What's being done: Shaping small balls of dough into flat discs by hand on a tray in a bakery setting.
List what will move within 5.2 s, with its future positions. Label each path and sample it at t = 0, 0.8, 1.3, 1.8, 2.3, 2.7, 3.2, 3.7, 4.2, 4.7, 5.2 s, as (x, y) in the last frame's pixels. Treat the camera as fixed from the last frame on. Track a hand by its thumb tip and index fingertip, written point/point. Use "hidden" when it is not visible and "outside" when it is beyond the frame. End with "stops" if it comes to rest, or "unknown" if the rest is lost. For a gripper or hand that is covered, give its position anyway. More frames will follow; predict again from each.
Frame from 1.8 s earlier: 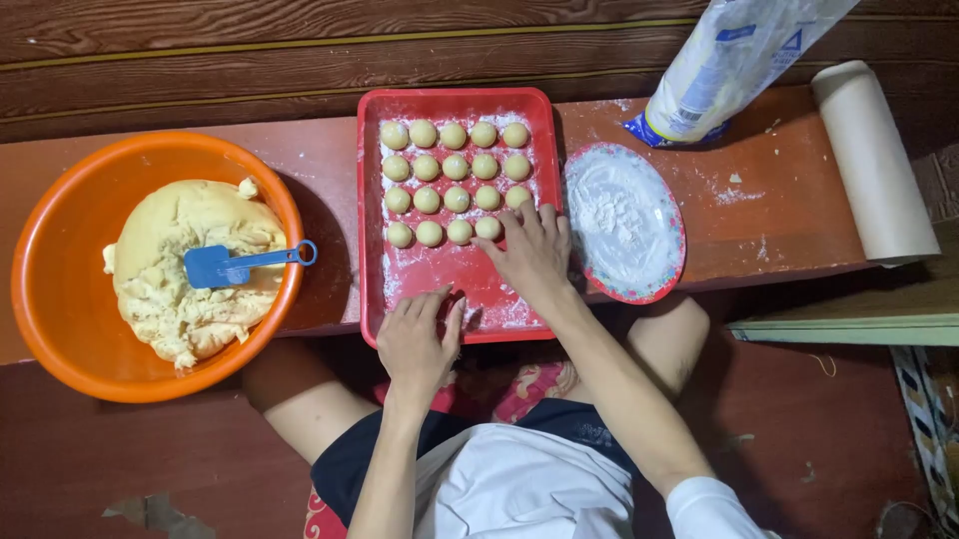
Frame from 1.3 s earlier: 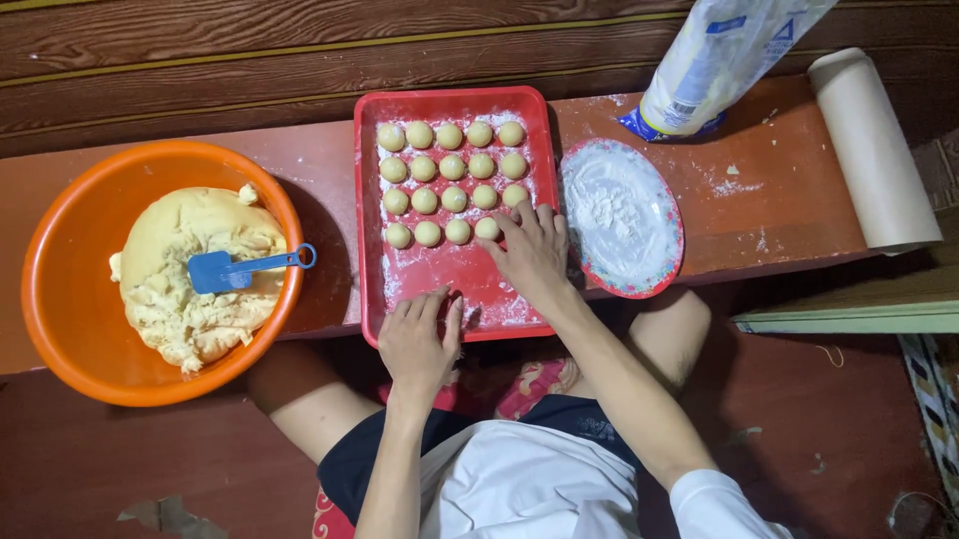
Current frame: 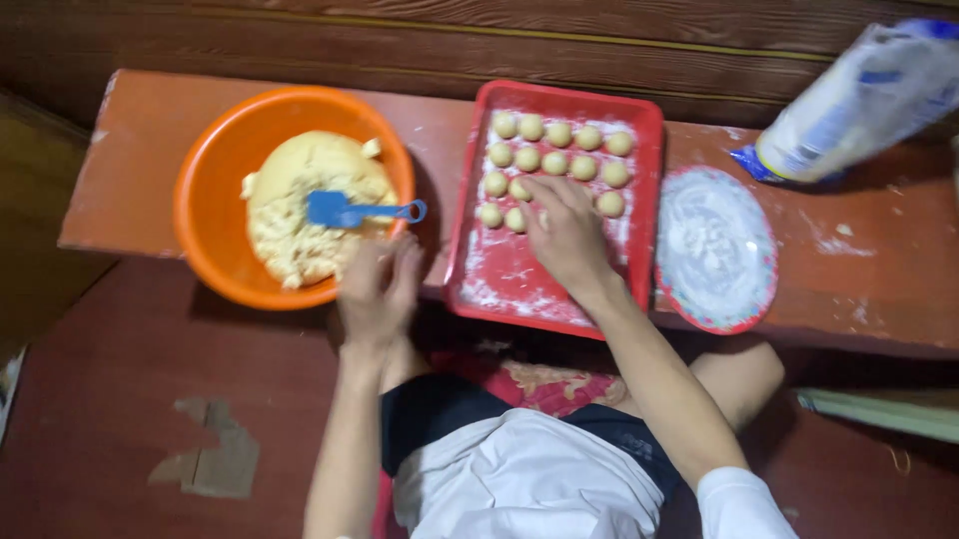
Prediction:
blue plastic spatula: (352, 211) (354, 193) (343, 193) (310, 205) (311, 228) (321, 255) (360, 204) stops
small piece of pale yellow dough: hidden hidden hidden (288, 219) (278, 211) (271, 196) (252, 213) (272, 229) (290, 226) (260, 223) (277, 221)
left hand: (418, 250)/(409, 237) (306, 238)/(309, 217) (310, 236)/(309, 216) (294, 230)/(295, 212) (288, 218)/(284, 202) (296, 212)/(267, 183) (270, 202)/(252, 198) (295, 214)/(292, 213) (308, 218)/(302, 209) (304, 209)/(274, 206) (295, 214)/(286, 192)
right hand: (521, 205)/(515, 181) (384, 196)/(377, 183) (373, 212)/(367, 196) (340, 221)/(333, 208) (330, 239)/(332, 238) (326, 268)/(324, 258) (391, 219)/(383, 203) (378, 215)/(373, 203) (316, 240)/(326, 233) (350, 207)/(334, 190) (353, 187)/(333, 153)

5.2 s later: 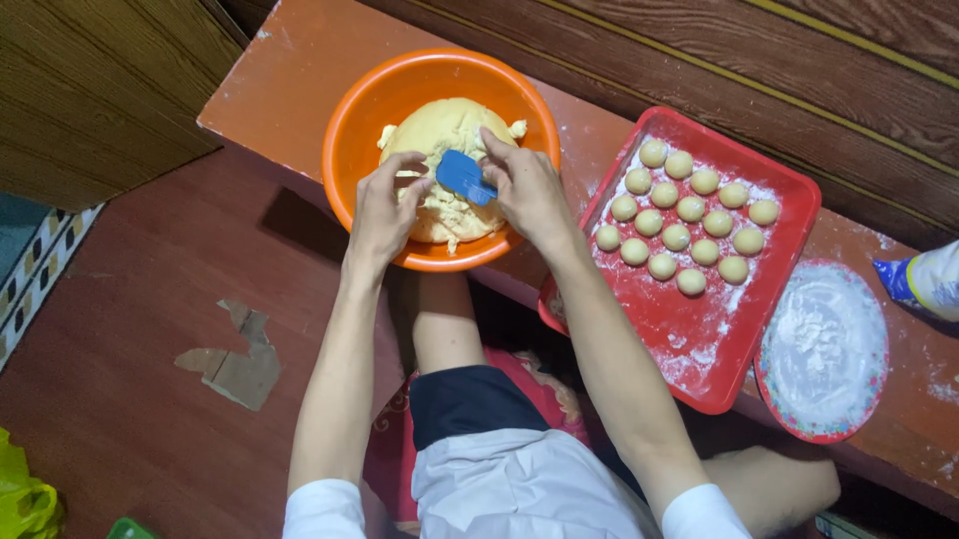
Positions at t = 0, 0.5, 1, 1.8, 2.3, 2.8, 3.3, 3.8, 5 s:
small piece of pale yellow dough: (406, 183) (482, 216) (565, 253) hidden hidden (636, 347) (680, 326) (697, 369) (683, 363)
left hand: (425, 182)/(423, 159) (371, 156)/(401, 163) (561, 264)/(568, 248) (684, 283)/(694, 240) (696, 303)/(690, 243) (554, 249)/(600, 303) (643, 326)/(694, 249) (679, 306)/(692, 278) (680, 327)/(720, 262)
right hand: (485, 174)/(479, 136) (498, 162)/(509, 112) (603, 265)/(584, 220) (715, 360)/(708, 288) (753, 315)/(762, 260) (728, 343)/(702, 283) (683, 316)/(677, 294) (801, 356)/(727, 383) (735, 331)/(778, 289)

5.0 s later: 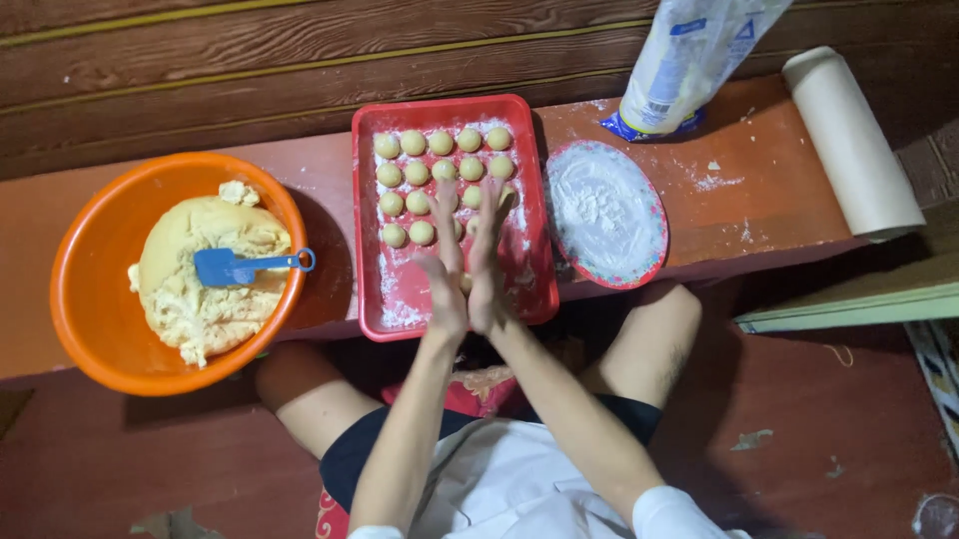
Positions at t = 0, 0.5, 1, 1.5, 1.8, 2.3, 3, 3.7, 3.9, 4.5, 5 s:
small piece of pale yellow dough: (465, 280) (452, 281) (442, 282) (435, 248) (445, 249) (444, 221) (424, 242) (506, 230) (522, 231) (519, 221) (522, 213)
left hand: (423, 258)/(445, 183) (364, 234)/(411, 265) (448, 271)/(450, 267) (418, 230)/(449, 258) (446, 229)/(443, 215) (433, 211)/(456, 213) (398, 230)/(438, 248) (503, 254)/(479, 192) (492, 248)/(497, 215) (465, 227)/(480, 218) (458, 229)/(468, 225)
right hand: (476, 230)/(494, 176) (563, 213)/(574, 185) (518, 289)/(492, 271) (520, 257)/(502, 238) (501, 240)/(484, 222) (525, 229)/(510, 203) (480, 248)/(466, 227) (508, 226)/(490, 221) (523, 221)/(513, 243) (518, 200)/(497, 220) (555, 169)/(518, 221)

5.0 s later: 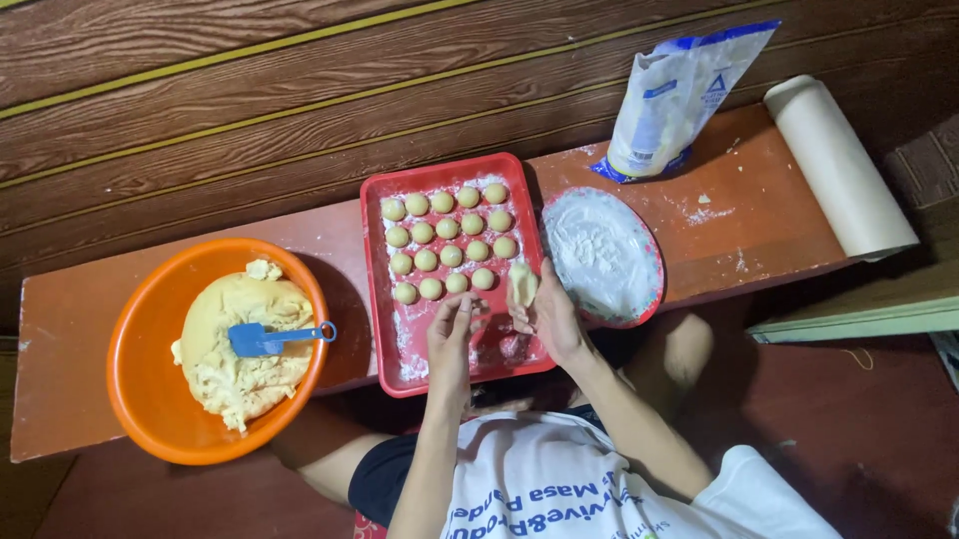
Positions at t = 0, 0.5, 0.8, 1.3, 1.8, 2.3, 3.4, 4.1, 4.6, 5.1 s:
small piece of pale yellow dough: (521, 289) (520, 279) (508, 289) (535, 311) (525, 312) (485, 316) (465, 285) (477, 263) (489, 308) (485, 310)
left hand: (466, 301)/(475, 295) (464, 299)/(474, 293) (466, 302)/(477, 296) (459, 301)/(475, 297) (431, 296)/(465, 278) (461, 325)/(450, 253) (411, 254)/(462, 286) (476, 274)/(460, 235) (507, 334)/(486, 288) (483, 313)/(494, 306)
right hand: (548, 250)/(519, 295) (511, 282)/(505, 268) (500, 287)/(488, 276) (542, 291)/(527, 291) (534, 266)/(505, 264) (463, 301)/(483, 236) (527, 244)/(537, 218) (504, 289)/(505, 250) (488, 304)/(475, 277) (486, 334)/(472, 292)

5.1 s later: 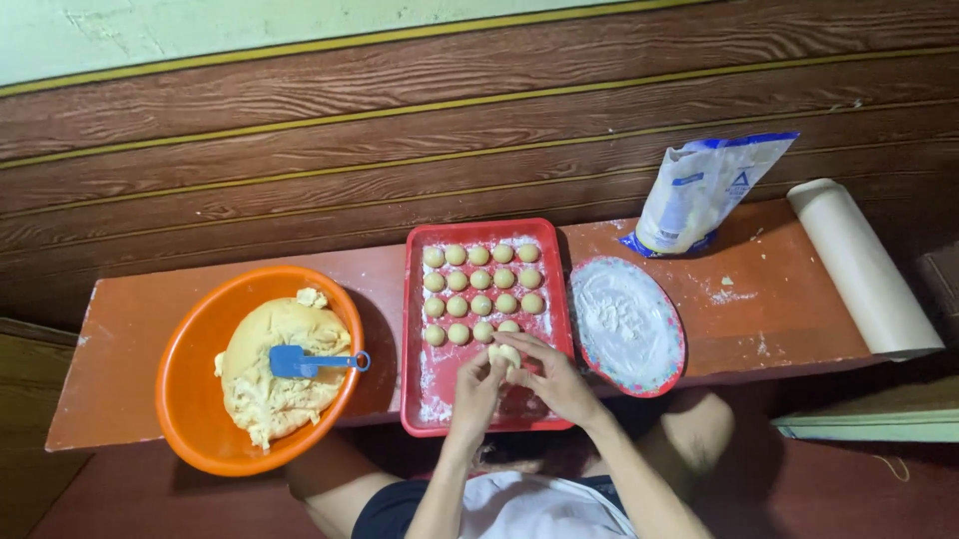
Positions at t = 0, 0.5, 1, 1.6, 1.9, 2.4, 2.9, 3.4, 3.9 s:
small piece of pale yellow dough: (505, 356) (505, 352) (534, 320) (531, 329) (520, 333) (506, 347) (494, 384) (503, 377) (512, 371)
left hand: (502, 359)/(513, 354) (501, 358)/(478, 320) (450, 328)/(461, 332) (455, 328)/(463, 333) (458, 328)/(466, 333) (460, 325)/(469, 330) (467, 310)/(477, 263) (447, 324)/(479, 288) (531, 367)/(528, 328)
right hand: (504, 379)/(495, 337) (496, 368)/(496, 329) (532, 305)/(519, 318) (514, 322)/(509, 328) (528, 309)/(499, 319) (528, 314)/(491, 299) (490, 352)/(510, 301) (495, 300)/(517, 254) (537, 281)/(560, 238)

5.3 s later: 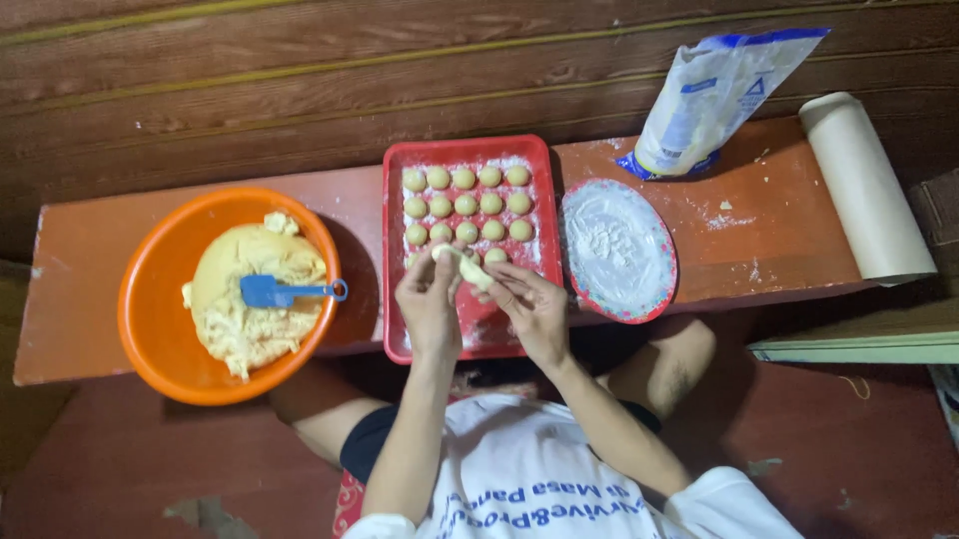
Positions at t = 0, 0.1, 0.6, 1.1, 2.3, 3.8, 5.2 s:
small piece of pale yellow dough: (466, 266) (462, 267) (461, 270) (481, 270) (468, 277) (498, 298) (509, 322)
left hand: (446, 250)/(441, 236) (448, 248)/(439, 232) (459, 271)/(453, 248) (473, 287)/(466, 252) (460, 261)/(474, 255) (463, 256)/(470, 212) (473, 276)/(493, 227)
right hand: (483, 288)/(487, 265) (474, 300)/(478, 271) (489, 283)/(479, 270) (483, 284)/(488, 255) (454, 304)/(460, 247) (464, 228)/(494, 171) (502, 266)/(510, 215)

